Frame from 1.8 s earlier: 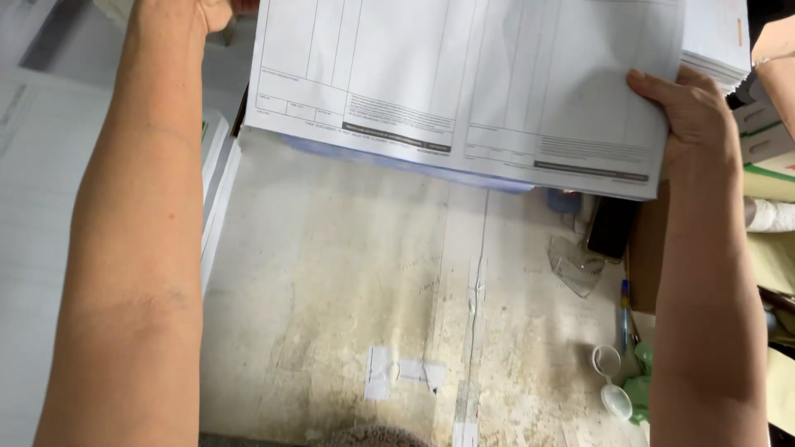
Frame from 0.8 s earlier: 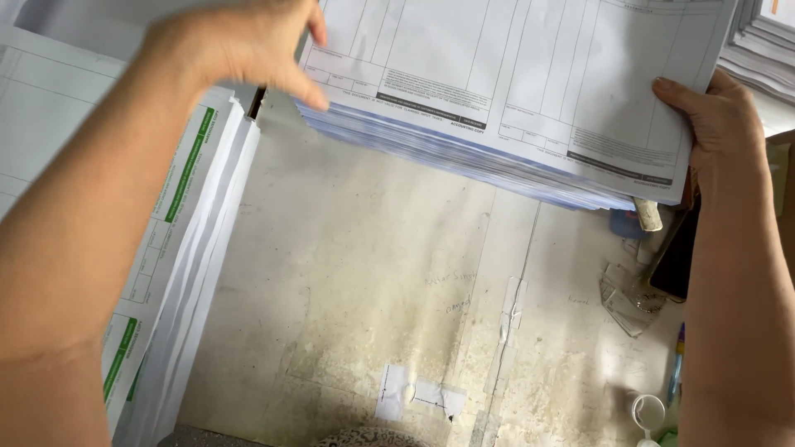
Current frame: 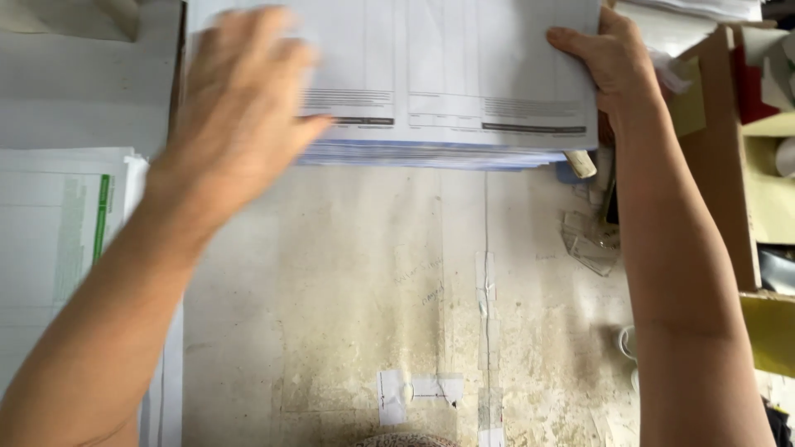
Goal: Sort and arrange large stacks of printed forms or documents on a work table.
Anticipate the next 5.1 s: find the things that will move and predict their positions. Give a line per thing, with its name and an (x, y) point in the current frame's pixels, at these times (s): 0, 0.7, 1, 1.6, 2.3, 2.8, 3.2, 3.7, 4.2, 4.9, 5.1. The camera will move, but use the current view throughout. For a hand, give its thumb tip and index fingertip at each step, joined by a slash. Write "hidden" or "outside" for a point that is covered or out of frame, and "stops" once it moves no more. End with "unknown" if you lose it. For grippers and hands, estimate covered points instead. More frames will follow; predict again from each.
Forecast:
bundle of collated printed forms: (397, 68) (373, 59) (367, 54) (368, 56) (366, 56) (479, 96) stops
creased white form sheet with black bars: (397, 62) (403, 55) (408, 50) (389, 49) (376, 53) (369, 60) (331, 57) (369, 102) (404, 382) (403, 382) (394, 366)
flat worn stick: (580, 163) (580, 163) (580, 163) (595, 156) (708, 232) (698, 216) (632, 124) (582, 133) stops
left hand: (346, 125)/(330, 76) (510, 161)/(508, 92) (505, 122)/(508, 95) (497, 97)/(488, 95) (483, 88)/(478, 96) (491, 95)/(465, 102) (436, 26)/(438, 25) (354, 68)/(362, 50) (35, 319)/(31, 278) (319, 229)/(293, 203) (367, 298)/(337, 265)
right hand: (552, 35)/(556, 17) (595, 44)/(590, 27) (621, 73)/(619, 59) (609, 169)/(589, 184) (740, 330)/(696, 336) (734, 316)/(698, 318) (630, 223)/(615, 228) (545, 262)/(527, 245) (493, 333)/(501, 302) (465, 413)/(482, 373) (466, 415)/(495, 368)

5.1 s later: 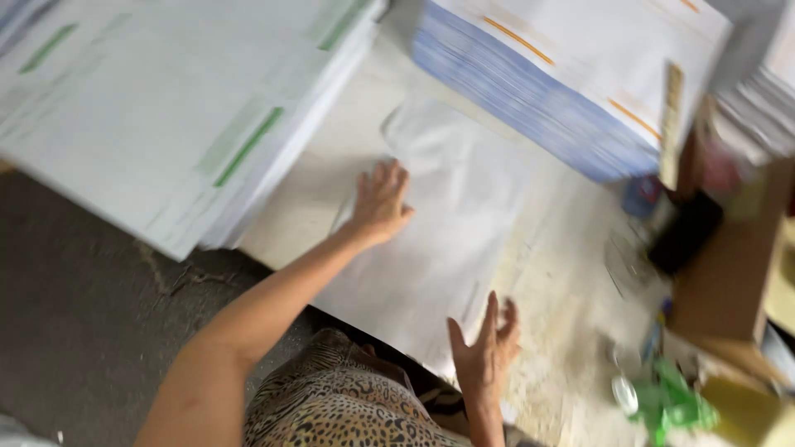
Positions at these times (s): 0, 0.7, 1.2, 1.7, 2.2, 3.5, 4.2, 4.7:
creased white form sheet with black bars: (422, 236) (206, 248) stops
left hand: (412, 205)/(407, 165) (206, 345)/(224, 328) outside outside outside outside unknown
right hand: (447, 319)/(493, 289) (245, 181)/(232, 146) outside outside outside unknown

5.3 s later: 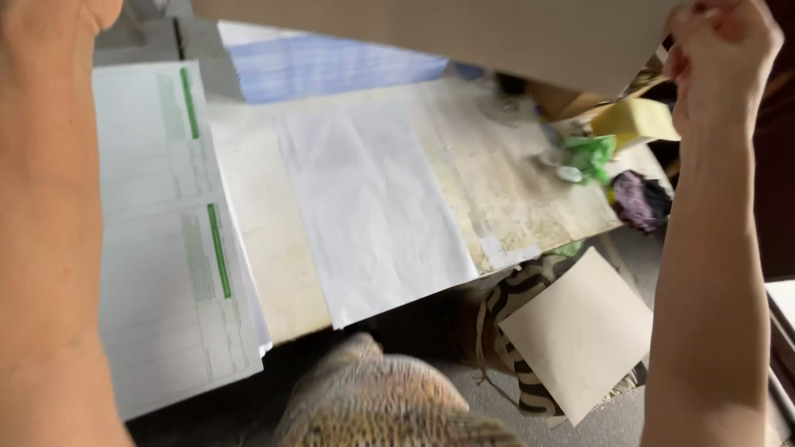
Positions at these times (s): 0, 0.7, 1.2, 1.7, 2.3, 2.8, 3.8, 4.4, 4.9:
flat worn stick: hidden hidden (481, 41) (481, 41) (481, 41) (481, 41) hidden hidden (498, 2)
large blank white board sheet: (472, 35) (380, 4) outside (336, 10) (349, 14) (347, 14) (343, 23) (345, 23) (338, 22)
right hand: (680, 11)/(689, 6) outside outside (461, 44)/(460, 6) (463, 71)/(453, 37) (467, 70)/(461, 39) (466, 82)/(472, 52) (468, 74)/(472, 44) (507, 55)/(501, 69)

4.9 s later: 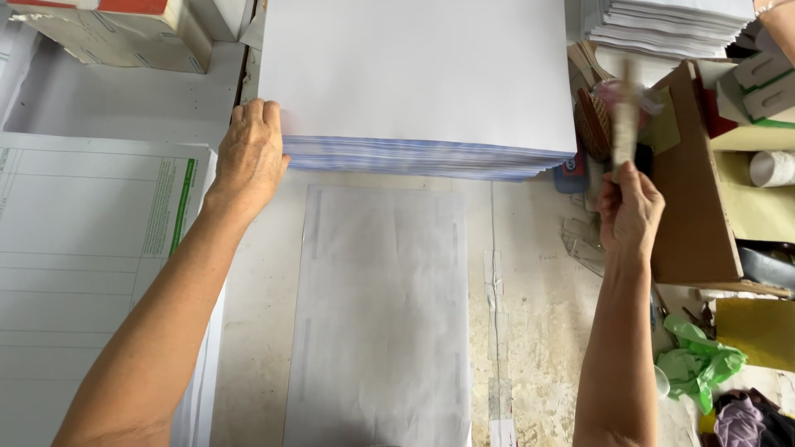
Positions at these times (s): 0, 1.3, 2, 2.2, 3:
left hand: (286, 159)/(271, 114) outside outside outside outside
right hand: (621, 164)/(605, 177) (136, 307)/(169, 322) outside outside outside

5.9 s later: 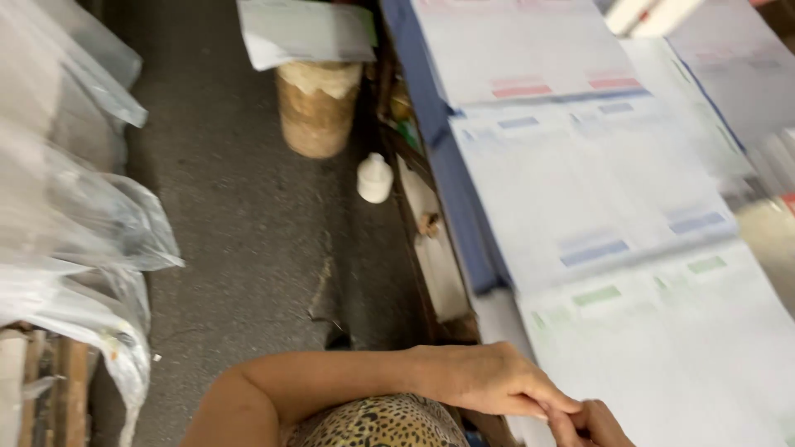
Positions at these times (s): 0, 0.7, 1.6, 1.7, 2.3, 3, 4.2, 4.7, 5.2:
set of forms with orange-barred top sheet: hidden hidden outside outside outside outside outside (528, 4) outside
left hand: (545, 423)/(577, 410) (348, 41)/(356, 27) outside outside outside outside outside outside outside
right hand: (558, 409)/(573, 425) (384, 53)/(385, 47) outside outside outside outside outside (426, 20)/(426, 38) outside

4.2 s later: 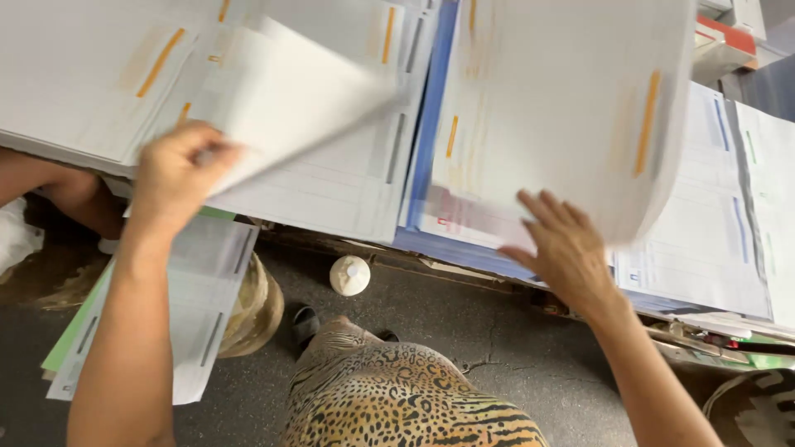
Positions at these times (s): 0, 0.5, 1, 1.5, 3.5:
set of forms with orange-barred top sheet: (565, 112) (533, 119) (743, 95) (655, 168) hidden
set of forms with orange-barred top sheet: (292, 93) (282, 29) (429, 124) (402, 127) (566, 186)
left hand: (239, 153)/(237, 153) (280, 94)/(303, 55) (450, 255)/(447, 254) (400, 219)/(401, 211) (610, 280)/(609, 271)
right hand: (503, 250)/(522, 219) (518, 246)/(536, 255) (787, 149)/(789, 132) (654, 300)/(655, 291) unknown

